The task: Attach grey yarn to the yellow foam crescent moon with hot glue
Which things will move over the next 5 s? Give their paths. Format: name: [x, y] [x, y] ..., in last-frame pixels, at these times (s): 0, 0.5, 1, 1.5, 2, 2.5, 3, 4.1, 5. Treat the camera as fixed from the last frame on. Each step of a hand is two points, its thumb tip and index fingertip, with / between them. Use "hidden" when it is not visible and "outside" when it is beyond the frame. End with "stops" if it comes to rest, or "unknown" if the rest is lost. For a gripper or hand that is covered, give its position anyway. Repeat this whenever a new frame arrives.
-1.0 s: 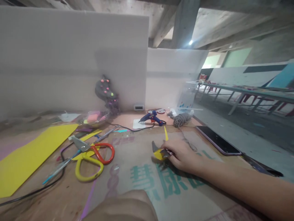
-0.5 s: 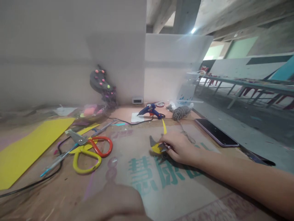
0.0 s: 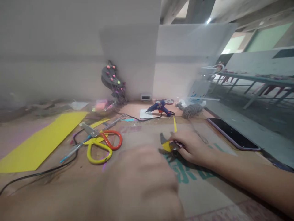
yellow foam crescent moon with grey yarn: [167, 146] [167, 146] [166, 149] [167, 150] [166, 150] [168, 152] [163, 147] [164, 177] [163, 168]
left hand: [156, 182]/[155, 195] [161, 149]/[160, 138] [161, 143]/[157, 149] [161, 144]/[157, 150] [160, 144]/[159, 149] [161, 145]/[166, 139] [158, 137]/[156, 146] [156, 134]/[154, 144] [158, 142]/[161, 136]
right hand: [177, 144]/[171, 145] [176, 145]/[171, 146] [174, 148]/[170, 150] [174, 148]/[170, 149] [175, 148]/[170, 149] [171, 148]/[170, 152] [170, 152]/[168, 153] [168, 154]/[173, 159] [168, 147]/[171, 152]

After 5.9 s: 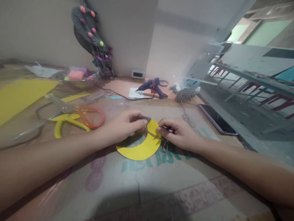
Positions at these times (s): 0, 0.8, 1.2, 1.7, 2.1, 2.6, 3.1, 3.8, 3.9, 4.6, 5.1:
yellow foam crescent moon with grey yarn: [148, 148] [148, 146] [146, 154] [145, 157] [145, 159] [148, 160] [144, 159] [145, 167] [144, 167] [138, 160] [129, 154]
small pink thread snips: [169, 129] [170, 127] [162, 122] [159, 124] [158, 124] [168, 128] [167, 131] [165, 129] [165, 129] [167, 125] [168, 122]
left hand: [148, 122]/[149, 125] [150, 119]/[147, 126] [149, 120]/[143, 133] [150, 122]/[141, 134] [150, 122]/[143, 135] [149, 124]/[144, 135] [154, 128]/[152, 132] [155, 133]/[152, 137] [154, 133]/[152, 137] [154, 130]/[144, 140] [150, 126]/[142, 134]
right hand: [158, 131]/[159, 135] [158, 129]/[160, 133] [162, 126]/[157, 122] [159, 128]/[155, 123] [159, 128]/[156, 124] [157, 131]/[157, 131] [157, 135]/[158, 137] [156, 134]/[155, 135] [157, 134]/[155, 135] [157, 133]/[157, 133] [162, 127]/[156, 124]

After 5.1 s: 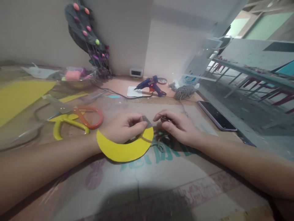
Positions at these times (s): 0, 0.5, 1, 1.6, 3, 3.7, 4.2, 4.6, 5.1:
small pink thread snips: [166, 119] [158, 121] [156, 123] [156, 125] [156, 125] [158, 124] [158, 124] [156, 126] [160, 122]

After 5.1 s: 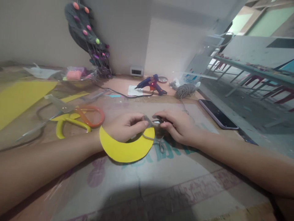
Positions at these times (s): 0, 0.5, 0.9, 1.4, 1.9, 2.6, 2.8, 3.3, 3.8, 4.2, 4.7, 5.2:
yellow foam crescent moon with grey yarn: [129, 152] [136, 151] [134, 154] [127, 150] [127, 150] [134, 149] [137, 149] [139, 146] [138, 148] [138, 145] [139, 149] [138, 144]
small pink thread snips: [160, 120] [168, 125] [168, 127] [161, 121] [157, 124] [161, 111] [155, 115] [160, 116] stops
blue hot glue gun: [152, 83] [152, 83] [152, 83] [152, 83] [152, 83] [152, 83] [152, 83] [152, 83] [153, 81] [164, 82] [150, 80] [153, 74]
left hand: [150, 123]/[141, 131] [151, 123]/[145, 131] [153, 125]/[148, 131] [149, 121]/[143, 129] [148, 120]/[142, 128] [149, 117]/[143, 126] [150, 119]/[146, 124] [150, 115]/[146, 122] [149, 116]/[146, 123] [149, 115]/[145, 123] [151, 117]/[146, 124] [147, 111]/[142, 121]
right hand: [160, 124]/[154, 119] [157, 129]/[155, 130] [157, 131]/[156, 133] [159, 124]/[154, 119] [157, 126]/[154, 121] [161, 115]/[154, 106] [159, 115]/[153, 105] [165, 94]/[163, 90] [153, 89]/[154, 84] [160, 92]/[160, 97] [147, 89]/[151, 92] [148, 84]/[145, 82]

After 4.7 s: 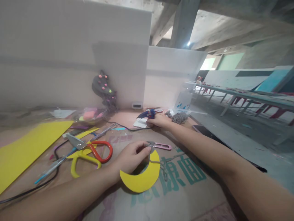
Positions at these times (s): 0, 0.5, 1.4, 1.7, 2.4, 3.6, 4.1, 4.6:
yellow foam crescent moon with grey yarn: [145, 180] [144, 176] [139, 173] stops
blue hot glue gun: [148, 114] [151, 111] [173, 146] stops
left hand: [153, 147]/[149, 154] [148, 142]/[146, 152] [145, 140]/[142, 150] stops
right hand: [147, 120]/[150, 123] [147, 117]/[145, 115] [168, 152]/[168, 153] [169, 152]/[170, 153] stops

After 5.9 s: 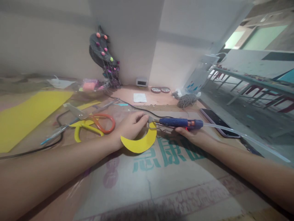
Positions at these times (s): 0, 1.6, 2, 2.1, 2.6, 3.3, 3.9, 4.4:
yellow foam crescent moon with grey yarn: [142, 145] [152, 140] [152, 142] [152, 142] [151, 142] [149, 150] [149, 151] [149, 155]
small pink thread snips: hidden [169, 124] [169, 124] [169, 124] [167, 124] [164, 124] [163, 124] [160, 123]
blue hot glue gun: [181, 123] [153, 91] stops
left hand: [149, 117]/[146, 126] [150, 113]/[149, 123] [151, 114]/[149, 124] [151, 114]/[149, 124] [150, 114]/[148, 123] [150, 121]/[148, 130] [151, 120]/[149, 130] [153, 124]/[149, 133]
right hand: [173, 128]/[172, 127] [153, 95]/[155, 97] unknown

